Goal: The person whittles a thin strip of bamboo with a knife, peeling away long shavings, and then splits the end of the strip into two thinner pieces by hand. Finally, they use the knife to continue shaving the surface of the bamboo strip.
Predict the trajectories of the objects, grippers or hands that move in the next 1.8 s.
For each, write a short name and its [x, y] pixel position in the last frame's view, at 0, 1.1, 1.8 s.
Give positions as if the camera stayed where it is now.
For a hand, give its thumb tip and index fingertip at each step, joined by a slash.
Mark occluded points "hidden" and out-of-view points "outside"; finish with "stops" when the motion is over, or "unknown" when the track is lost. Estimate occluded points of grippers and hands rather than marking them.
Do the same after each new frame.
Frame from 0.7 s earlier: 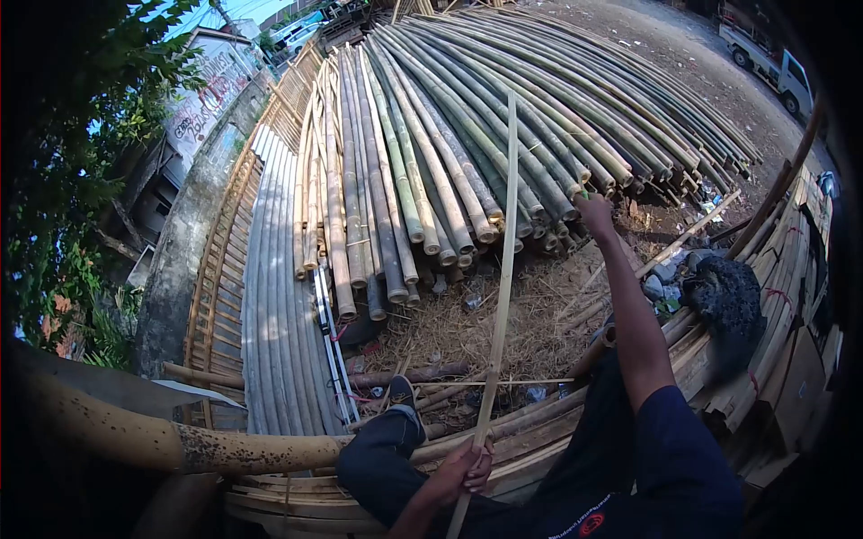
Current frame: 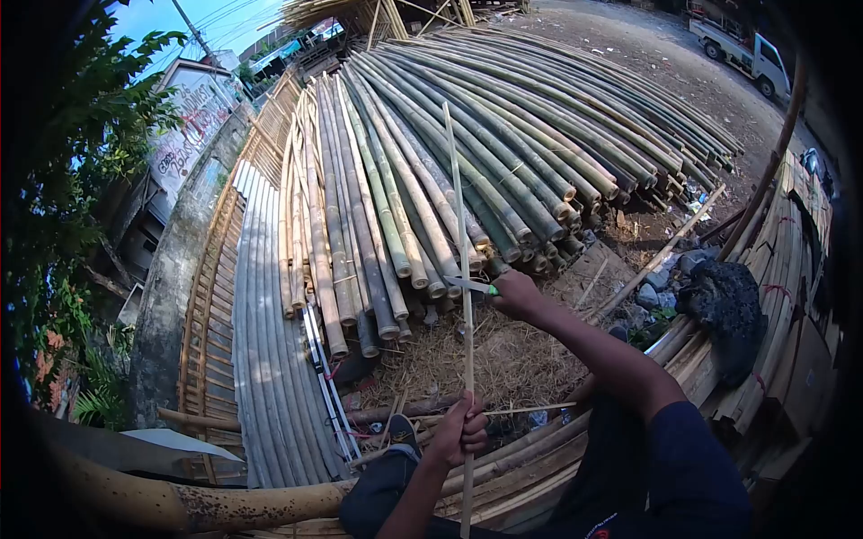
long thin bamboo strip: [468, 323] [480, 368] [523, 331]
green-handled knife: [477, 287] [493, 274] [550, 245]
left hand: [463, 389]/[468, 412] [479, 464]/[481, 481] outside
right hand: [493, 293]/[499, 291] [515, 276]/[520, 272] [559, 246]/[564, 247]

